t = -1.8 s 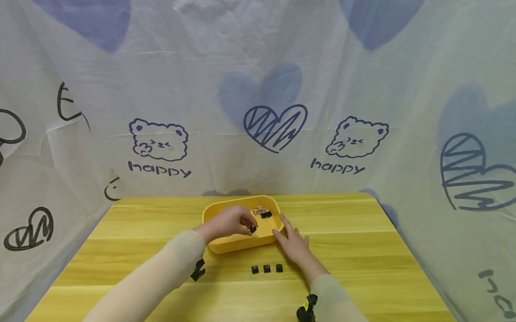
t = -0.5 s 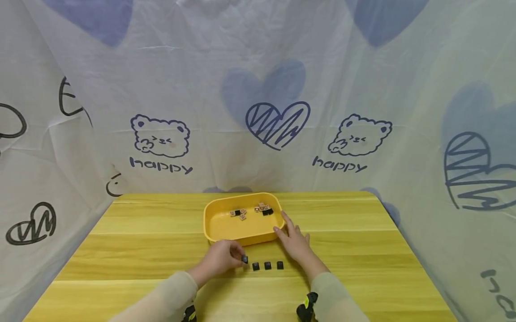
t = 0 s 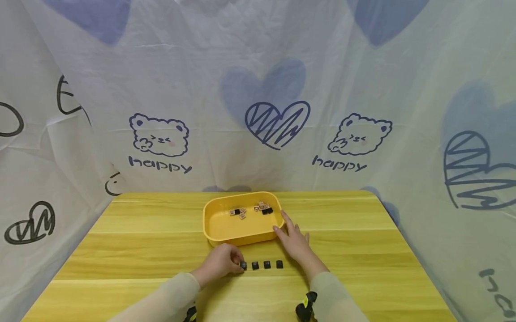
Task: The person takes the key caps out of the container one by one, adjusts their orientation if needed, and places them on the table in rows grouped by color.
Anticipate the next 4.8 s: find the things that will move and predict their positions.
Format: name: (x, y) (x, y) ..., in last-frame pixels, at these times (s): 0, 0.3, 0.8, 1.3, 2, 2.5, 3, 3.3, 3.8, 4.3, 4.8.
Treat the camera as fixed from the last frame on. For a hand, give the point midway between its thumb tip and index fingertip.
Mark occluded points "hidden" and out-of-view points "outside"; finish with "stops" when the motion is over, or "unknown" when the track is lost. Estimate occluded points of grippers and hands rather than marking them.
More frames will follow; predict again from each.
black keycap: (237, 211) (237, 211) (237, 211) (237, 211) (237, 211) (237, 211) (237, 211) (238, 213) (240, 217) stops
pink keycap: (242, 216) (242, 216) (242, 216) (242, 216) (242, 216) (242, 216) (242, 216) (242, 216) (242, 216) (245, 221) (245, 227)
left hand: (242, 262) (242, 262) (242, 262) (244, 251) (247, 218) (246, 205) (245, 204) (244, 207) (243, 213) (242, 220) (242, 218)

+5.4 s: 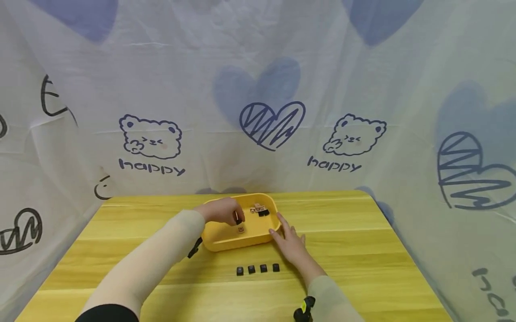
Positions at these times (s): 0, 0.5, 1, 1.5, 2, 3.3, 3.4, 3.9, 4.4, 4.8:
black keycap: (239, 221) (242, 228) (238, 237) (233, 252) (229, 264) (226, 271) stops
left hand: (239, 219) (243, 227) (239, 235) (232, 249) (227, 260) (226, 267) (226, 266) (233, 251) (244, 232) (251, 222)

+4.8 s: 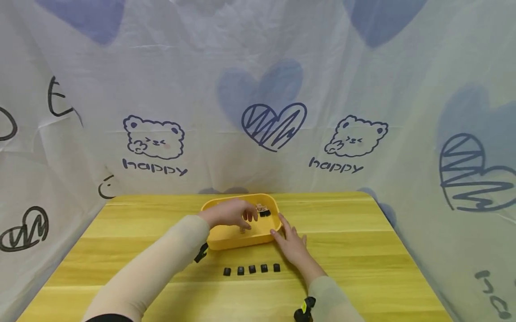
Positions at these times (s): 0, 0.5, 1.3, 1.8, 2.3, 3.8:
left hand: (252, 222) (258, 214) (262, 213) (262, 214) (260, 217) (258, 217)

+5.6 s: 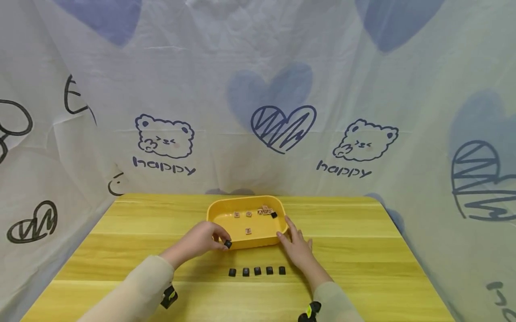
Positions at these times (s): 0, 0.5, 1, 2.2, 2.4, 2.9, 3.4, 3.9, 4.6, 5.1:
black keycap: (227, 243) (222, 260) (218, 269) stops
left hand: (230, 241) (223, 256) (219, 266) (222, 262) (226, 252) (242, 228) (255, 217) (267, 212) (271, 212) (273, 216)

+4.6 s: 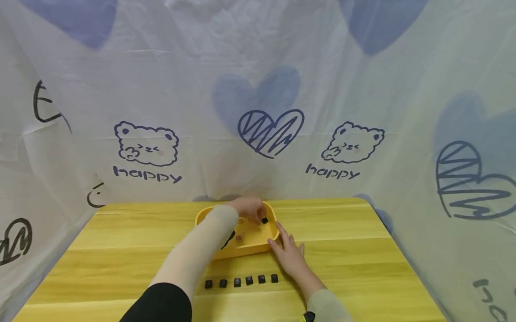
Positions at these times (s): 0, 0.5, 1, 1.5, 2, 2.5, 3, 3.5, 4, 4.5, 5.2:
black keycap: (264, 220) (265, 221) (261, 224) (258, 225) (255, 225) (248, 226) (235, 229) (220, 244) (204, 261) (197, 279) (197, 281)
left hand: (262, 218) (263, 222) (259, 223) (254, 225) (254, 227) (249, 227) (237, 230) (223, 243) (207, 259) (201, 276) (199, 278)

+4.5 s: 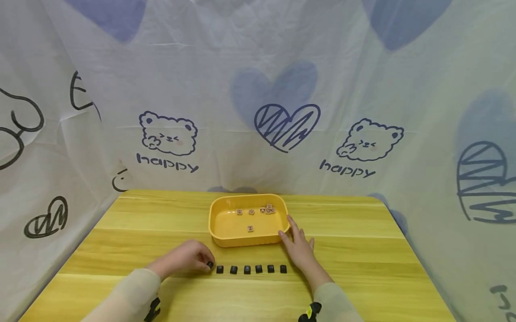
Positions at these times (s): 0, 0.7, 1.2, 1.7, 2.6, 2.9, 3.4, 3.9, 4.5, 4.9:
pink keycap: (251, 229) (251, 229) (251, 229) (251, 229) (251, 229) (250, 228) (250, 228) (250, 227) (260, 227) (271, 248)
left hand: (214, 261) (212, 263) (211, 262) (222, 240) (248, 226) (250, 228) (249, 228) (251, 227) (261, 225) (272, 244)

